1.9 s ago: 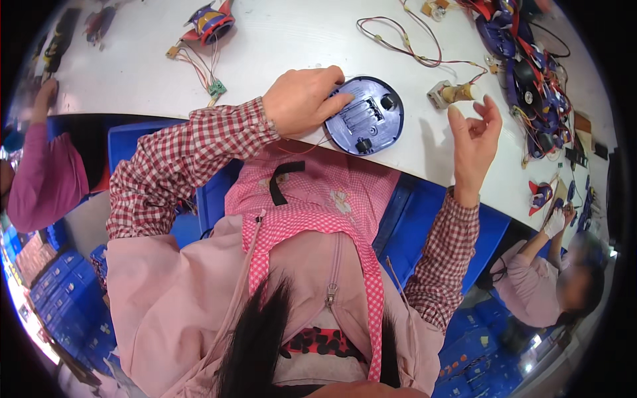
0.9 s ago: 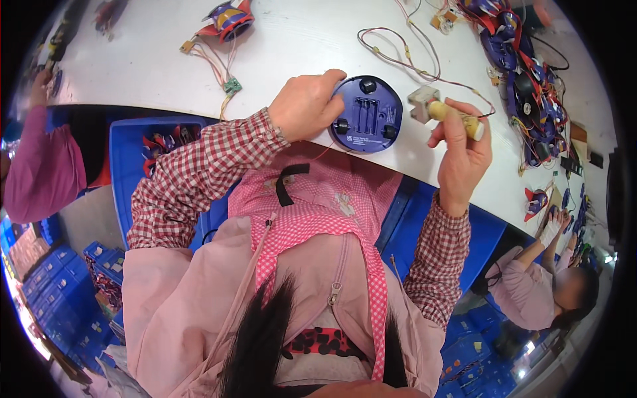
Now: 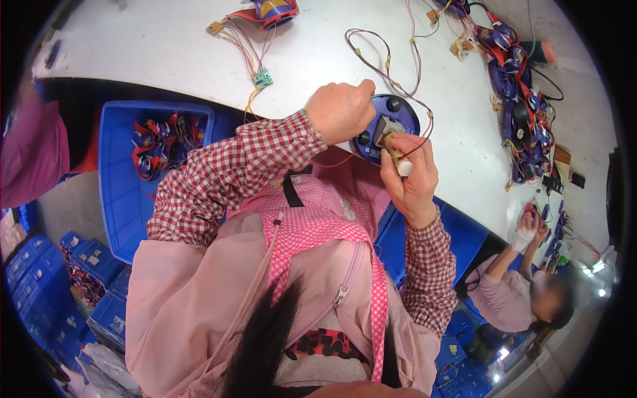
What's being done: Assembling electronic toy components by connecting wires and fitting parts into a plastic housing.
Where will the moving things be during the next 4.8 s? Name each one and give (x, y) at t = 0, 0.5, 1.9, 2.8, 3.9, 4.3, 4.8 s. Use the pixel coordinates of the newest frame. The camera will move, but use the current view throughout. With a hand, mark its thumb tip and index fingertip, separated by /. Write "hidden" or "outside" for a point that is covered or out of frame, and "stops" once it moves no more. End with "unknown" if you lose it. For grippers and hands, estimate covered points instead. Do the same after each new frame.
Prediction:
round blue toy base: (383, 127) (391, 122) (421, 123) stops
wired battery test plug with handle: (393, 141) (403, 125) (430, 127) stops
wire harness with circuit boards and speaker: (261, 77) (261, 77) (316, 80) (319, 92) (348, 83) (350, 75) (353, 76)
left hand: (369, 104)/(362, 94) (374, 103)/(368, 92) (269, 102)/(269, 90) (284, 119)/(287, 106) (309, 119)/(308, 109) (316, 115)/(315, 107) (315, 109)/(313, 102)
right hand: (384, 153)/(395, 141) (403, 125)/(405, 118) (330, 80)/(336, 73) (285, 129)/(296, 116) (363, 118)/(371, 116) (361, 107)/(366, 102) (357, 121)/(368, 119)

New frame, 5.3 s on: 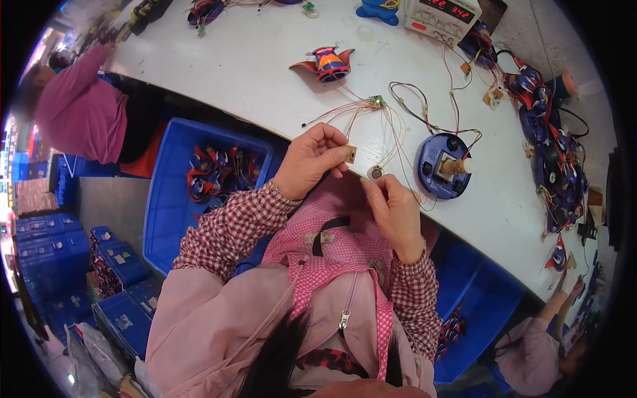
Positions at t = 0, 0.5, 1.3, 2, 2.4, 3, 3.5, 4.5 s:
round blue toy base: (444, 166) (444, 166) (444, 166) (449, 165) (454, 161) (454, 161) (449, 187) (167, 51)
wired battery test plug with handle: (453, 167) (453, 167) (453, 167) (497, 168) (502, 172) stops
purple toy head with red collar: (327, 65) (327, 65) (327, 65) (327, 65) (323, 60) (342, 65) (456, 163) (152, 44)
wire harness with circuit boards and speaker: (371, 114) (370, 116) (371, 105) (371, 105) (371, 105) (377, 101) hidden hidden
left hand: (346, 149)/(345, 144) (347, 157)/(346, 152) (357, 159)/(358, 118) (435, 191)/(442, 127) (338, 70)/(293, 59) (351, 90)/(331, 62) (426, 177)/(438, 131) (165, 43)/(161, 41)
right hand: (368, 182)/(375, 186) (355, 173)/(358, 165) (415, 198)/(436, 186) (496, 164)/(500, 163) (511, 153)/(519, 149) (386, 105)/(393, 97) (466, 168)/(471, 157) (364, 143)/(374, 130)

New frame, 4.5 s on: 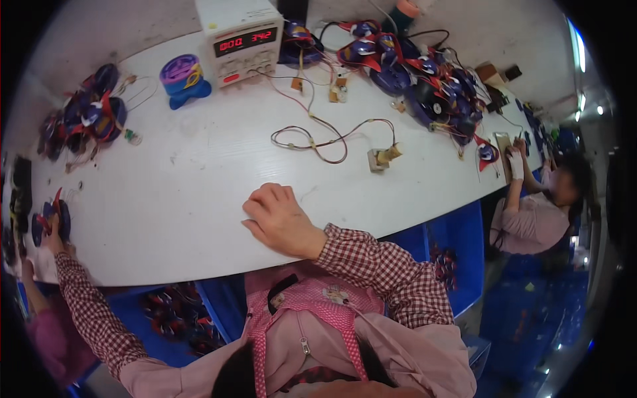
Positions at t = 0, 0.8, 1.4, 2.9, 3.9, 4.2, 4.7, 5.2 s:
round blue toy base: (60, 221) (71, 203) stops
wired battery test plug with handle: (383, 157) (383, 157) (383, 157) (383, 157) (383, 157) (383, 157) (359, 187) (346, 200)
purple toy head with red collar: (46, 221) (64, 203) stops
round blue toy base: (394, 78) (394, 78) (392, 78) (564, 167) (339, 190) (338, 189) (339, 189) (335, 197)
purple toy head with red collar: (360, 51) (360, 51) (381, 52) hidden (190, 164) (188, 180) stops
left hand: (54, 214)/(51, 212) (359, 72)/(354, 46) (376, 53)/(408, 49) unknown
right hand: (253, 223)/(253, 209) (404, 107)/(408, 96) (395, 98)/(396, 91) (543, 221)/(560, 219) (366, 221)/(363, 209) (383, 155)/(399, 133) (358, 191)/(363, 179) (341, 200)/(348, 192)

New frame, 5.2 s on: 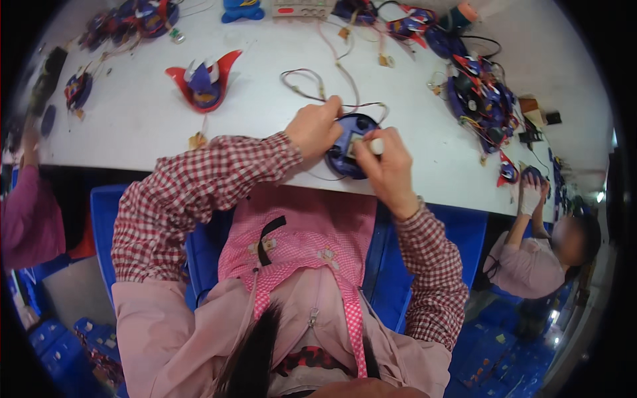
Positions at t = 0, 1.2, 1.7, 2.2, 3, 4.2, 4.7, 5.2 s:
wire harness with circuit boards and speaker: (199, 142) (221, 154) (220, 160) (223, 155) (226, 153) (241, 150) (232, 150) (226, 154)
left hand: (337, 124)/(337, 112) (222, 194)/(228, 179) (225, 203)/(236, 194) (215, 202)/(230, 193) (227, 198)/(230, 171) (220, 191)/(216, 176) (265, 187)/(270, 188) (251, 187)/(251, 183)
right hand: (360, 146)/(370, 139) (228, 207)/(232, 179) (239, 206)/(236, 191) (266, 171)/(262, 178) (255, 195)/(254, 183) (283, 171)/(280, 164) (280, 165)/(280, 155) (269, 164)/(271, 157)

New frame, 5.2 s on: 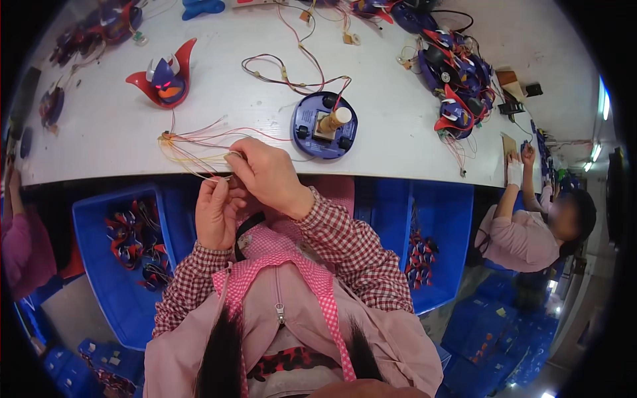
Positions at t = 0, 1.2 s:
left hand: (221, 182)/(220, 178) (205, 182)/(211, 173)
right hand: (234, 155)/(235, 149) (246, 140)/(246, 128)

